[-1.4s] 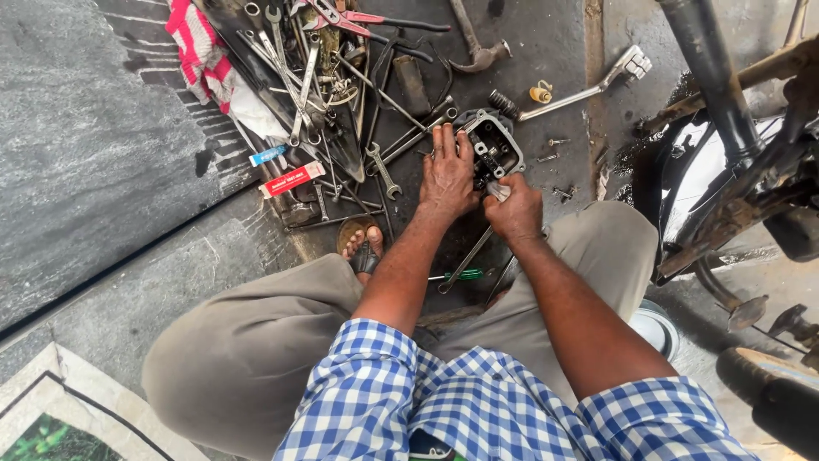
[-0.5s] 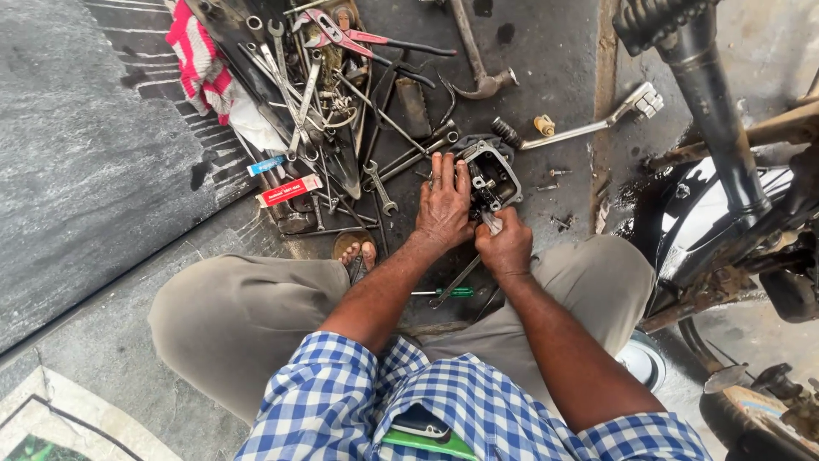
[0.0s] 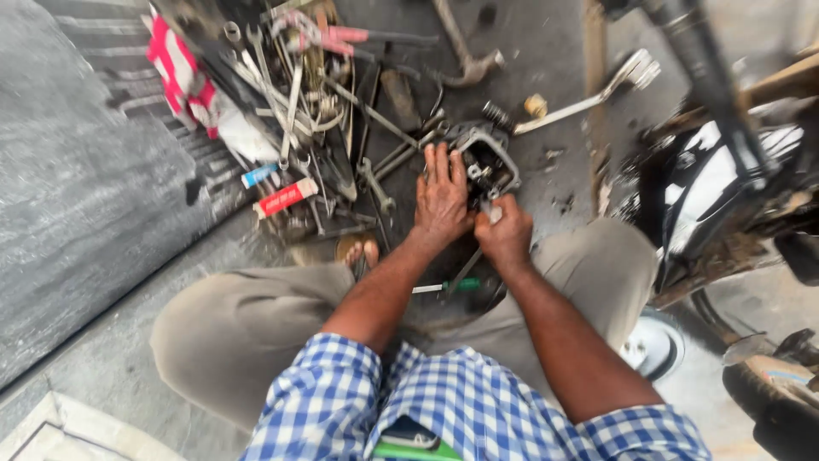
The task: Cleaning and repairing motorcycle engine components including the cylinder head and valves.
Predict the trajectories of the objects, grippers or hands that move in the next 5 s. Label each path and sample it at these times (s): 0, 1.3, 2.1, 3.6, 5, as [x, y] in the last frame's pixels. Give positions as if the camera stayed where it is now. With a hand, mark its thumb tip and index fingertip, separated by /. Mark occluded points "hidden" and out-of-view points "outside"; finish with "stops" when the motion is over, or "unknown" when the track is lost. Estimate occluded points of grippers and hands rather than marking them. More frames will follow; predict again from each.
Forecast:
right hand: [484, 216]/[494, 206] [486, 222]/[496, 207] [482, 229]/[498, 208] [486, 217]/[496, 205] [491, 230]/[495, 219]

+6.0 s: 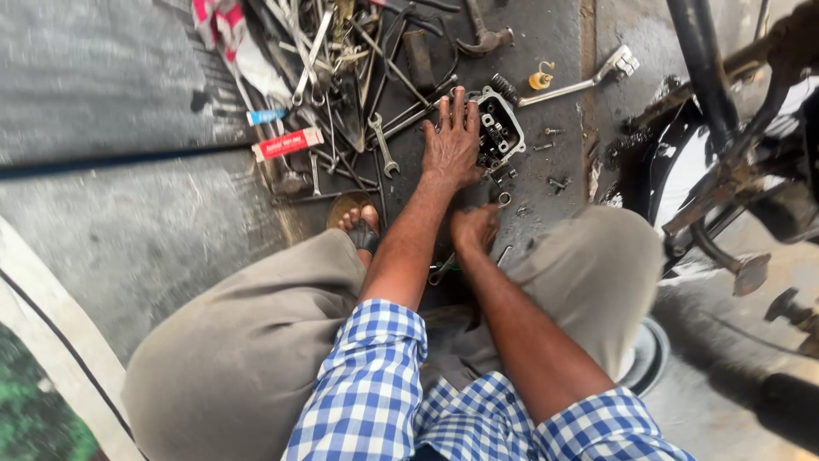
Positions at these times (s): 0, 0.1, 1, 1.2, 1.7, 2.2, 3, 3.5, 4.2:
dirty grey rag: hidden hidden [453, 268] [448, 274] [438, 255] [431, 229] [424, 313] stops
pink and white striped cloth: [219, 23] [219, 23] [219, 23] [219, 23] [219, 23] outside hidden hidden hidden
metal tube spanner: hidden hidden hidden hidden [383, 192] outside hidden hidden hidden
left hand: [483, 176]/[471, 105] [482, 174]/[474, 100] [454, 240]/[447, 238] [444, 268]/[446, 245] [372, 204]/[367, 193] outside [332, 277]/[362, 210] unknown
right hand: [464, 213]/[481, 208] [459, 220]/[481, 214] [458, 256]/[463, 244] [459, 248]/[456, 247] [453, 236]/[457, 230] [442, 228]/[448, 216] [458, 167]/[555, 8] [650, 403]/[652, 363] outside

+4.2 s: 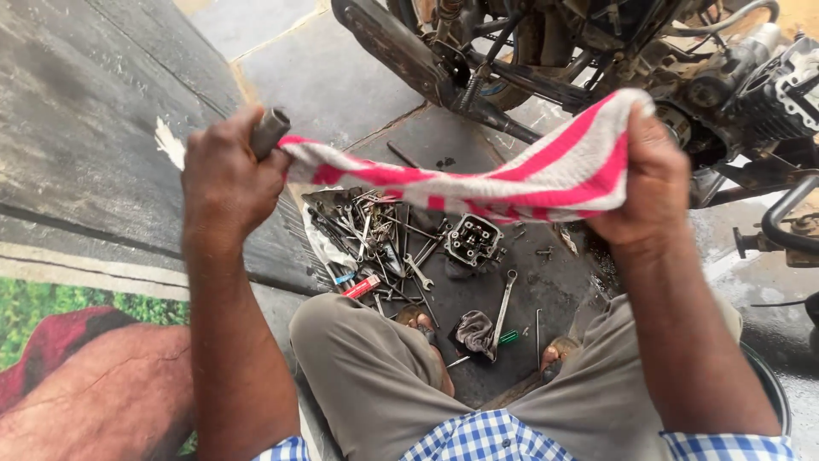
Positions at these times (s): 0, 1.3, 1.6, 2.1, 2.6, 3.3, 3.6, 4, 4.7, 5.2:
pink and white striped cloth: [493, 182] [455, 278] [453, 273] [472, 222] [475, 230] [506, 275] [577, 258] [584, 250] [545, 291] [527, 279]
metal tube spanner: [269, 131] hidden hidden hidden hidden hidden hidden [477, 250] [442, 299] [555, 303]
left hand: [301, 152]/[284, 143] [484, 264]/[491, 232] [491, 259]/[495, 220] [489, 250]/[492, 207] [492, 258]/[496, 210] [491, 266]/[486, 212] [494, 267]/[504, 232] [498, 222]/[499, 213] [459, 316]/[465, 295] [551, 289]/[564, 290]
right hand: [631, 103]/[598, 113] [521, 235]/[500, 224] [546, 201]/[546, 203] [530, 194]/[545, 188] [522, 218]/[524, 219] [632, 254]/[613, 242] [734, 245]/[653, 218] [688, 211]/[680, 215] [618, 350]/[632, 331] [556, 352]/[568, 316]

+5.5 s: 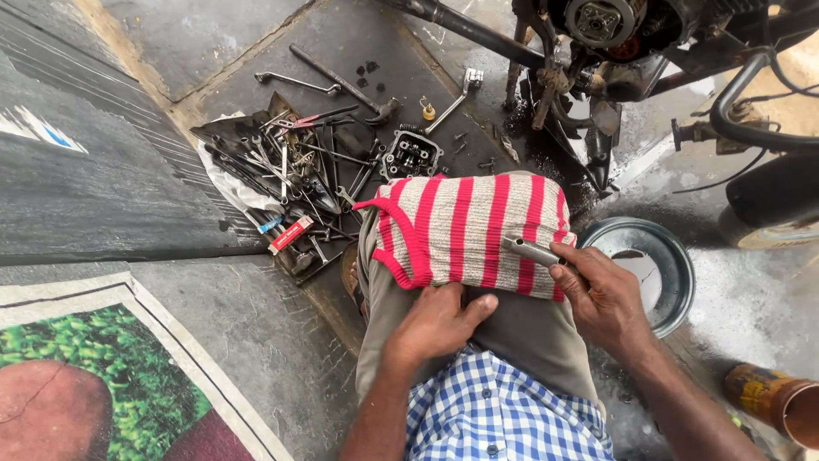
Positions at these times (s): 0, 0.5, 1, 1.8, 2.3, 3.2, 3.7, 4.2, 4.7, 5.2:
pink and white striped cloth: [471, 233] [502, 218] [587, 238] [566, 254] [545, 226] [527, 242] [493, 240] [466, 231] [475, 236] [479, 233]
left hand: [490, 299]/[466, 305] [525, 280]/[528, 276] [562, 276]/[571, 251] [543, 260]/[557, 233] [544, 242]/[553, 224] [516, 233]/[547, 235] [491, 228]/[508, 236] [470, 236]/[461, 222] [421, 165]/[431, 149] [426, 167]/[434, 160]
right hand: [555, 271]/[554, 246] [554, 264]/[552, 242] [563, 263]/[567, 241] [536, 277]/[558, 180] [592, 193]/[570, 224] [512, 242]/[511, 207] [481, 193]/[488, 179] [465, 201]/[471, 185] [465, 216]/[472, 215] [473, 217]/[478, 215]

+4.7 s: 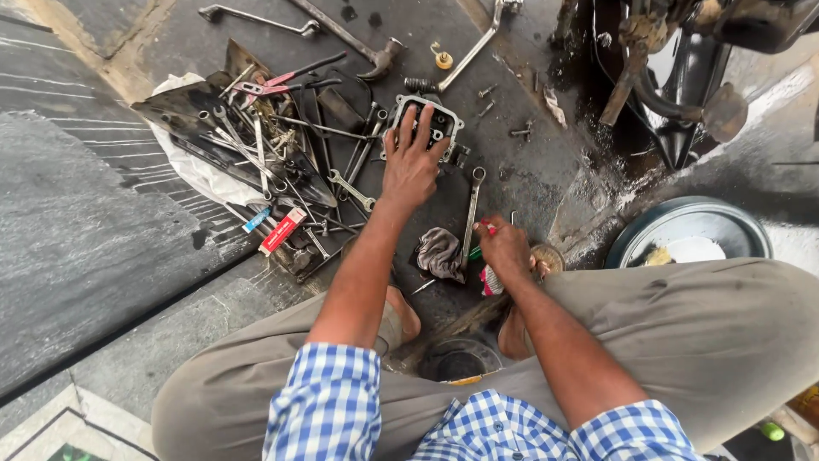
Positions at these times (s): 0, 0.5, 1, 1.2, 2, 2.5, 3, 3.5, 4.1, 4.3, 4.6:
pink and white striped cloth: [491, 262] [494, 259] [491, 258] [489, 255] [528, 189] [522, 177] [499, 195] [508, 186] [508, 187] [464, 209] [503, 289]
small round valve spring retainer: hidden hidden hidden hidden [408, 155] [412, 159] [422, 161] [413, 169] [415, 171] [410, 152] [442, 193]
left hand: [427, 165]/[441, 144] [431, 157]/[442, 147] [429, 158]/[440, 150] [433, 158]/[443, 149] [416, 162]/[405, 143] [419, 166]/[410, 148] [429, 166]/[421, 147] [420, 175]/[410, 155] [419, 177]/[411, 158] [406, 163]/[404, 142] [428, 204]/[435, 174]
right hand: [478, 226]/[486, 220] [488, 224]/[492, 217] [486, 220]/[491, 213] [477, 210]/[480, 209] [458, 184]/[463, 162] [461, 166]/[464, 154] [460, 162]/[462, 155] [461, 154]/[462, 145] [463, 159]/[463, 151] [472, 168]/[473, 164] [503, 235]/[496, 230]

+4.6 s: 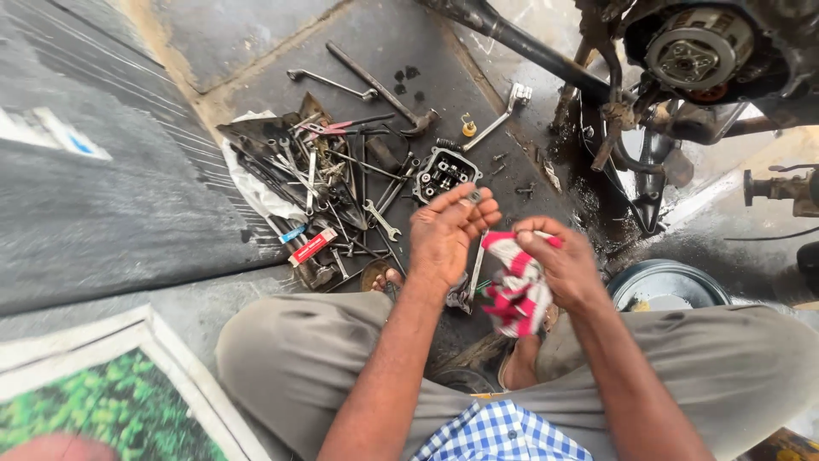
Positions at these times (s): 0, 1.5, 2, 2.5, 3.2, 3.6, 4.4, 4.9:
pink and white striped cloth: [517, 282] [552, 315] [547, 312] [548, 315] [555, 311] [526, 276] [493, 220] [493, 219]
small round valve spring retainer: [475, 197] [528, 257] [530, 256] [530, 260] [530, 259] [494, 243] hidden hidden
left hand: [465, 202]/[470, 184] [521, 269]/[525, 252] [526, 269]/[529, 251] [527, 271]/[531, 257] [523, 267]/[527, 250] [498, 247]/[497, 233] [464, 202]/[467, 171] [469, 198]/[472, 176]
right hand: [519, 235]/[513, 234] [529, 266]/[533, 262] [537, 267]/[536, 262] [533, 266]/[537, 264] [534, 267]/[538, 260] [502, 243]/[505, 242] [473, 201]/[477, 199] [473, 198]/[479, 193]

